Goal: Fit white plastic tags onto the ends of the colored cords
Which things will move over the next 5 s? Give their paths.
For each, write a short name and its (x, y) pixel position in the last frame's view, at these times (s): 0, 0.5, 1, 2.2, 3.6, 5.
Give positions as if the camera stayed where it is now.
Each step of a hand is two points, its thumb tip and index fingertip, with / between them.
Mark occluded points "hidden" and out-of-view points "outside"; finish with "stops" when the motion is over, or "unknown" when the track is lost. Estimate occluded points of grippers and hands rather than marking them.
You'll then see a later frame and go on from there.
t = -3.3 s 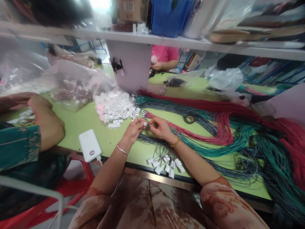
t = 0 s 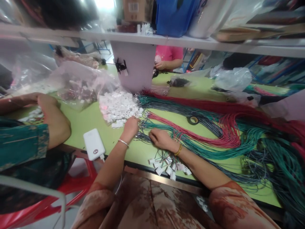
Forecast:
white plastic tag: hidden (129, 113) (141, 119) (142, 128) (148, 125) (148, 126)
left hand: (136, 124)/(139, 124) (132, 113)/(131, 113) (142, 117)/(141, 117) (144, 126)/(142, 127) (149, 124)/(148, 123) (150, 124)/(149, 123)
right hand: (150, 136)/(151, 138) (154, 134)/(155, 135) (146, 125)/(147, 127) (150, 130)/(150, 131) (152, 126)/(153, 127) (152, 114)/(153, 116)

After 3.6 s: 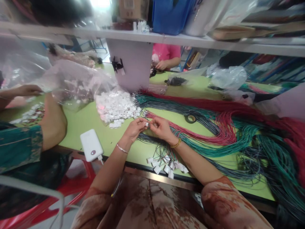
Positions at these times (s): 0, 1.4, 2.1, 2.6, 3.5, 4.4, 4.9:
left hand: (148, 123)/(146, 122) (148, 123)/(147, 123) (147, 121)/(147, 121) (148, 122)/(148, 122) (150, 124)/(150, 123) (141, 125)/(141, 125) (125, 125)/(126, 122)
right hand: (150, 125)/(152, 127) (150, 114)/(151, 115) (153, 125)/(155, 126) (153, 126)/(155, 127) (152, 126)/(154, 128) (152, 135)/(152, 137) (154, 133)/(154, 134)

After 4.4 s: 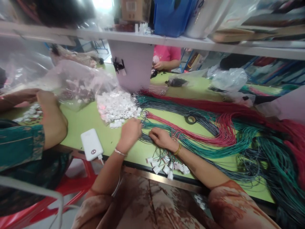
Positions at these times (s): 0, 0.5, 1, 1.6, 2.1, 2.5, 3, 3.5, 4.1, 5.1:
white plastic tag: hidden hidden (136, 115) (138, 117) (141, 118) (143, 120) (143, 127) (141, 126) (142, 125) (146, 123)
left hand: (141, 125)/(141, 125) (125, 125)/(127, 121) (137, 112)/(135, 113) (138, 116)/(138, 115) (141, 117)/(142, 116) (144, 119)/(144, 117) (144, 126)/(145, 126) (142, 124)/(143, 123) (144, 123)/(143, 123) (148, 122)/(146, 121)
right hand: (152, 135)/(152, 137) (154, 133)/(155, 134) (150, 129)/(152, 130) (143, 120)/(145, 121) (147, 120)/(150, 124) (145, 121)/(148, 125) (150, 126)/(152, 129) (150, 123)/(151, 125) (149, 113)/(151, 115) (149, 122)/(151, 125)

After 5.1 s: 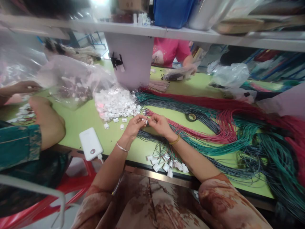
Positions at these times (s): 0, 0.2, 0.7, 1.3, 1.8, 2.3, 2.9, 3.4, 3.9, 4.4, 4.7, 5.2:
white plastic tag: hidden hidden hidden hidden hidden hidden hidden hidden (125, 121) (142, 118) (144, 120) (145, 121)
left hand: (148, 120)/(146, 119) (148, 120)/(147, 120) (147, 121)/(147, 121) (146, 120)/(145, 119) (146, 119)/(145, 118) (146, 119)/(145, 119) (149, 120)/(148, 121) (173, 147)/(174, 148) (126, 122)/(126, 119) (143, 115)/(143, 114) (145, 118)/(144, 119) (146, 119)/(146, 118)
right hand: (149, 121)/(151, 124) (149, 123)/(151, 126) (157, 114)/(158, 116) (148, 112)/(149, 113) (151, 122)/(152, 122) unknown

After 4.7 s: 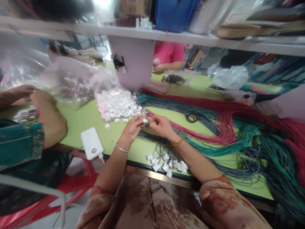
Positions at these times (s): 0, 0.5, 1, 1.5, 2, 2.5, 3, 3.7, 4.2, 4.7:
white plastic tag: (144, 120) (145, 121) (145, 121) (147, 123) (143, 123) (144, 123) (145, 122) (149, 125) (145, 123) (146, 123)
left hand: (146, 118)/(145, 119) (147, 119)/(147, 118) (146, 119)/(147, 118) (149, 120)/(148, 120) (146, 120)/(146, 121) (146, 120)/(146, 120) (145, 119)/(146, 118) (151, 122)/(151, 122) (147, 120)/(147, 120) (149, 121)/(148, 121)
right hand: (150, 124)/(152, 125) (151, 125)/(153, 125) (152, 125)/(153, 126) (149, 124)/(153, 127) (155, 120)/(156, 121) (158, 119)/(159, 120) (151, 123)/(152, 123) (153, 127)/(152, 128) (157, 114)/(157, 115) (159, 113)/(159, 115)

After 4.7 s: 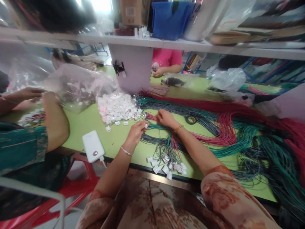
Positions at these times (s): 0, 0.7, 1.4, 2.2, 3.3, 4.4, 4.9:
white plastic tag: hidden hidden hidden hidden (136, 120) (143, 122) (145, 124)
left hand: (148, 124)/(148, 123) (147, 123)/(147, 120) (150, 124)/(150, 123) (191, 180)/(196, 174) (138, 122)/(140, 120) (143, 121)/(143, 121) (145, 123)/(147, 122)
right hand: (159, 115)/(159, 117) (151, 123)/(154, 126) (151, 126)/(154, 129) (153, 130)/(155, 131) (158, 134)/(159, 136) (149, 127)/(151, 132) (150, 127)/(151, 133)

